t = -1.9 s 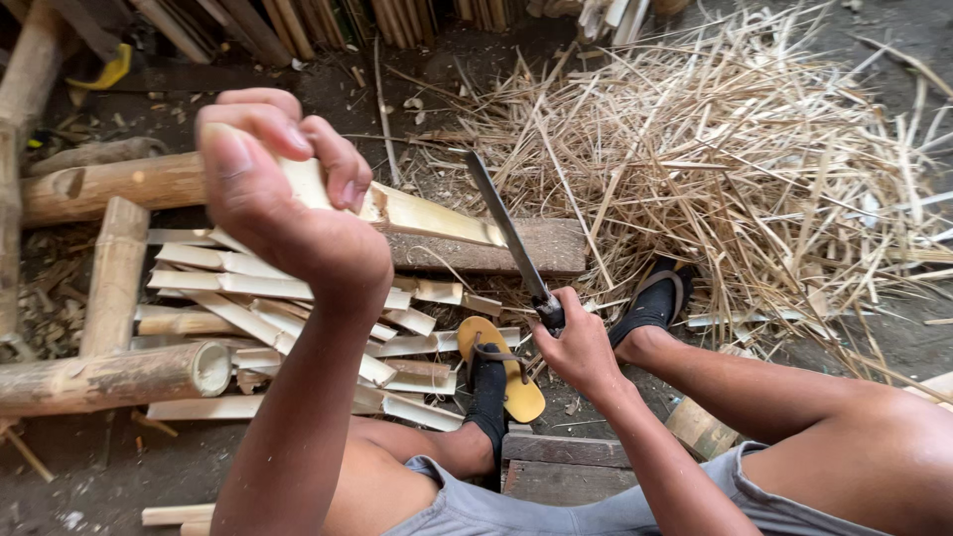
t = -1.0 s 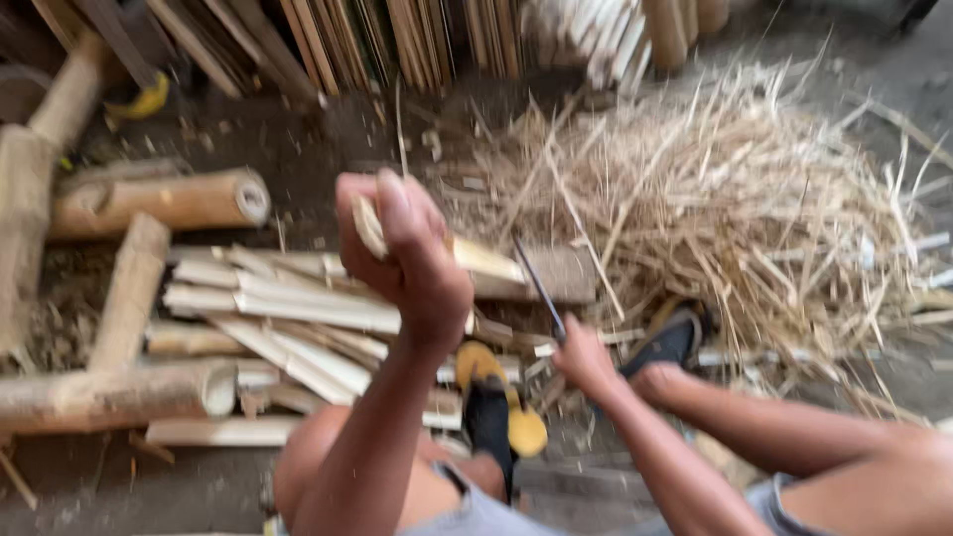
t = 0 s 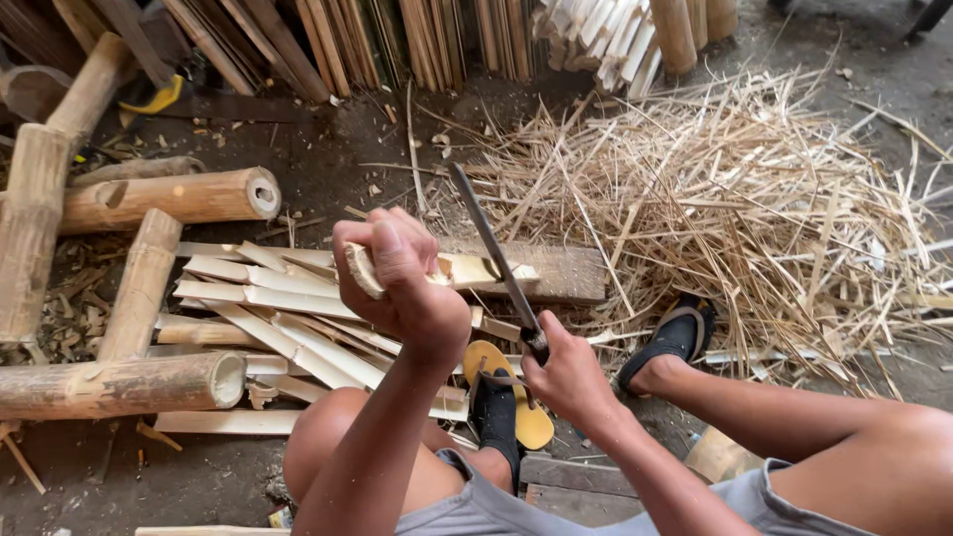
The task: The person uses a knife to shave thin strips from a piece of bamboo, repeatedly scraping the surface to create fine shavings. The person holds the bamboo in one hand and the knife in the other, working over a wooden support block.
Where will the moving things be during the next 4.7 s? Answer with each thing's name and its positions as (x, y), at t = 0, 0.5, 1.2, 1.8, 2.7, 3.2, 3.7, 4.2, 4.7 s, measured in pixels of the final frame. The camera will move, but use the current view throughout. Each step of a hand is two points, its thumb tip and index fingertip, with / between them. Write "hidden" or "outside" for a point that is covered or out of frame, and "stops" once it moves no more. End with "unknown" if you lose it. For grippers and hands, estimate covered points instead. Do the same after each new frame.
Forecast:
long dark knife: (497, 261) (482, 253) (440, 248) (535, 296) (417, 254) (479, 285) (522, 285) (459, 248) (518, 262)
yellowish bamboo slat with brown back: (442, 271) (442, 264) (403, 245) (383, 243) (396, 267) (392, 253) (374, 236) (434, 248) (377, 227)
left hand: (385, 225)/(401, 252) (384, 210)/(396, 239) (313, 190)/(334, 224) (282, 180)/(310, 215) (321, 221)/(328, 250) (327, 211)/(334, 239) (276, 194)/(315, 207) (340, 214)/(397, 255) (251, 170)/(337, 220)
right hand: (525, 359)/(535, 335) (515, 349)/(528, 334) (499, 338)/(506, 320) (550, 347)/(560, 330) (482, 344)/(496, 322) (509, 339)/(513, 316) (539, 346)/(542, 332) (518, 359)/(530, 341) (543, 337)/(547, 326)

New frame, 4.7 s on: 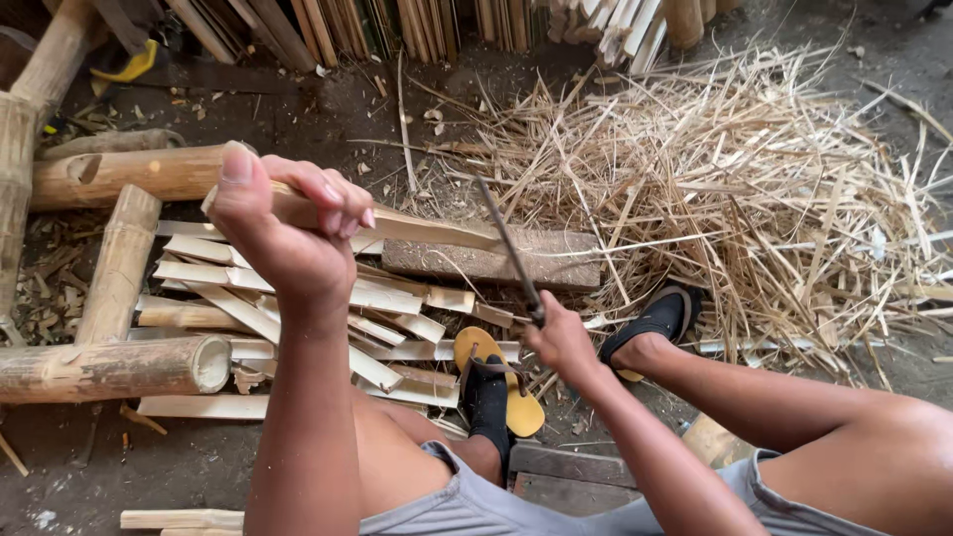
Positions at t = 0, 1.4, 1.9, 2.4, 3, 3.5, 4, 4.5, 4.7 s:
long dark knife: (511, 253) (522, 304) (586, 126) (576, 154) (492, 261) (465, 273) (523, 268) (533, 282) (459, 248)
yellowish bamboo slat with brown back: (365, 222) (314, 202) (315, 196) (370, 207) (400, 218) (371, 211) (353, 200) (364, 221) (376, 230)
left hand: (228, 160)/(323, 213) (140, 166)/(262, 187) (119, 156)/(240, 179) (232, 147)/(301, 167) (374, 171)/(367, 192) (315, 141)/(311, 195) (300, 127)/(291, 173) (304, 156)/(306, 201) (313, 163)/(329, 215)
right hand: (535, 330)/(540, 319) (552, 366)/(555, 342) (585, 226)/(589, 227) (589, 236)/(594, 231) (535, 357)/(542, 334) (498, 335)/(508, 317) (539, 327)/(545, 310) (553, 328)/(560, 311) (514, 352)/(523, 340)

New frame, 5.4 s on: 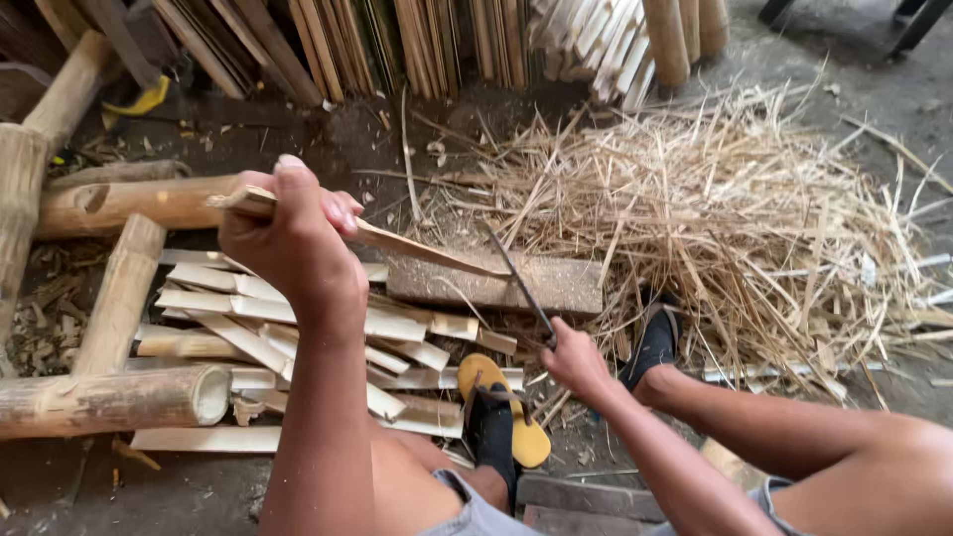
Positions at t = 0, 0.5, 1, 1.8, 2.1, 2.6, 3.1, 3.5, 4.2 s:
long dark knife: (521, 286) (540, 290) (600, 292) (420, 268) (430, 282) (406, 262) (515, 276) (429, 267) (480, 268)
yellowish bamboo slat with brown back: (365, 234) (436, 197) (513, 299) (400, 258) (365, 250) (361, 240) (351, 228) (398, 256) (374, 248)
left hand: (283, 141)/(300, 198) (277, 166)/(350, 120) (494, 229)/(503, 226) (296, 198)/(342, 249) (242, 181)/(296, 234) (246, 179)/(297, 229) (236, 169)/(285, 224) (320, 194)/(338, 239) (276, 184)/(304, 217)
right hand: (540, 339)/(544, 324) (568, 351)/(577, 337) (585, 348)/(597, 341) (483, 360)/(494, 333) (471, 350)/(485, 330) (490, 356)/(496, 336) (531, 350)/(540, 328) (489, 351)/(501, 332) (508, 342)/(510, 330)

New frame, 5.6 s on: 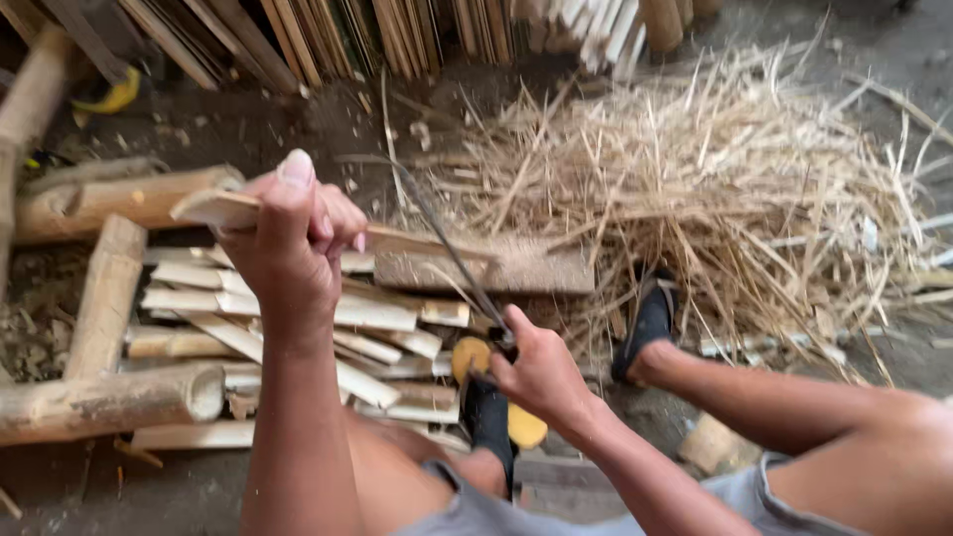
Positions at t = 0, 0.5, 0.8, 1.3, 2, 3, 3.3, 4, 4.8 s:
long dark knife: (453, 256) (506, 271) (524, 281) (498, 257) (521, 271) (328, 348) (284, 444) (274, 402) (266, 361)
yellowish bamboo slat with brown back: (357, 234) (329, 224) (344, 220) (341, 192) (338, 175) (197, 476) outside outside outside
pale white bamboo slat: hidden hidden hidden hidden hidden hidden hidden (310, 434) (179, 395)
left hand: (297, 169)/(308, 232) (243, 151)/(263, 208) (237, 157)/(285, 157) (304, 156)/(307, 174) (281, 104)/(279, 123) (253, 435)/(248, 441) (224, 520)/outside (310, 416)/(271, 440) (239, 404)/(230, 406)
right hand: (504, 358)/(511, 335) (531, 335)/(538, 315) (534, 333)/(545, 323) (526, 331)/(530, 300) (538, 324)/(543, 306) (393, 385)/(392, 363) (357, 443)/(353, 427) (338, 430)/(343, 414) (334, 404)/(343, 389)

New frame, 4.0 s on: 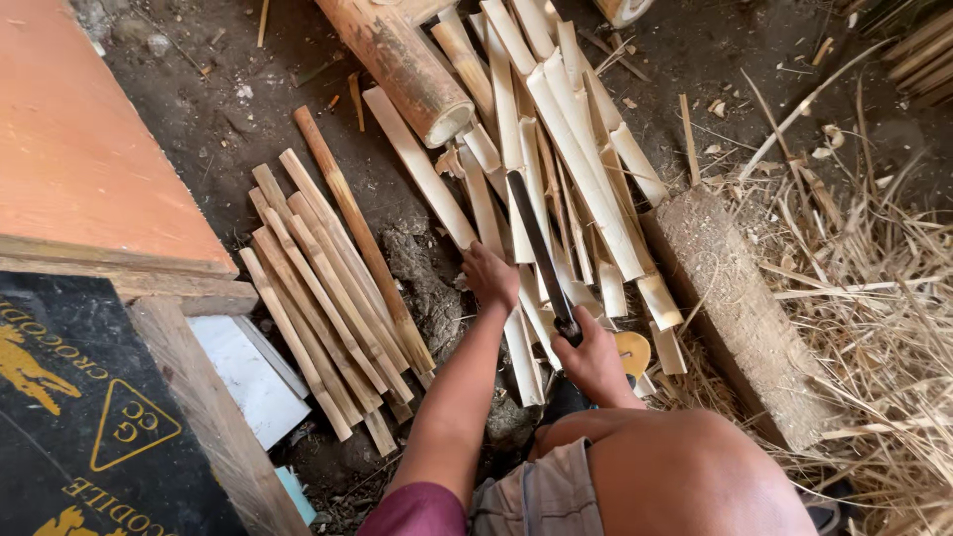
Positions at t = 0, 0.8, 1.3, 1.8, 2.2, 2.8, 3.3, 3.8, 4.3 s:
long dark knife: (542, 255) (602, 242) (863, 414) (883, 516) (837, 511) outside (936, 504) (880, 461) (804, 452)
pale white bamboo slat: (496, 275) (531, 185) (841, 184) outside outside outside outside outside outside
left hand: (510, 265)/(473, 244) (549, 244)/(539, 235) (901, 213)/(913, 215) outside outside outside outside outside outside
right hand: (555, 336)/(566, 327) (600, 337)/(611, 331) (795, 502)/(819, 497) outside outside outside outside outside (737, 523)/(763, 524)

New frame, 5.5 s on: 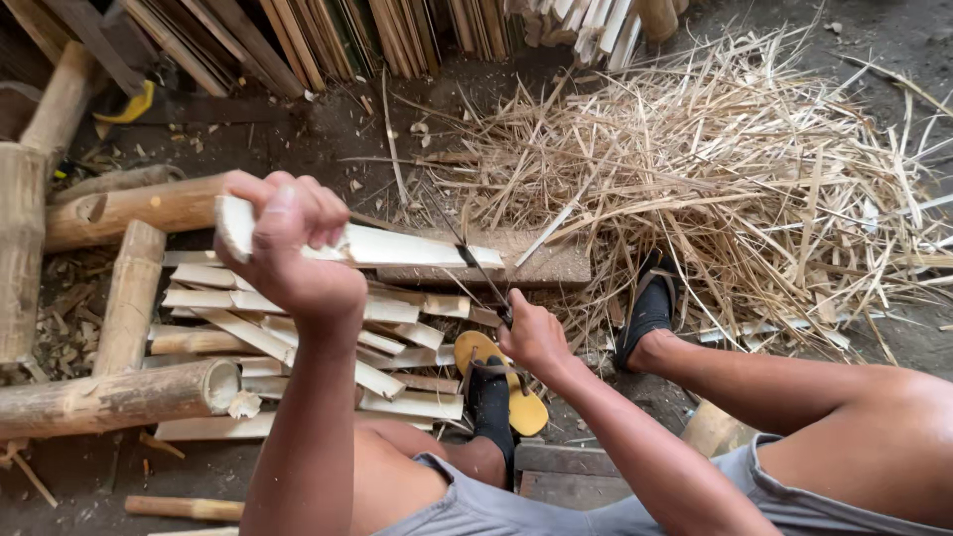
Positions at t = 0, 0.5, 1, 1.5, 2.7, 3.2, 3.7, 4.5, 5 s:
long dark knife: (472, 259) (471, 256) (537, 267) (500, 279) (518, 289) (441, 276) (484, 279) (437, 257) (463, 256)
pale white bamboo slat: (362, 246) (359, 249) (344, 234) (390, 262) (336, 254) (342, 260) (321, 243) (365, 217) (325, 200)
left hand: (279, 206)/(276, 225) (267, 196)/(265, 215) (224, 184)/(276, 203) (348, 196)/(372, 236) (236, 192)/(270, 228) (242, 185)/(282, 228) (216, 174)/(249, 216) (337, 172)/(313, 171) (278, 156)/(266, 169)
right hand: (502, 334)/(514, 318) (501, 328)/(510, 304) (558, 329)/(565, 311) (533, 359)/(543, 343) (540, 338)/(548, 322) (488, 350)/(494, 329) (515, 346)/(516, 336) (494, 348)/(505, 327) (496, 344)/(506, 320)

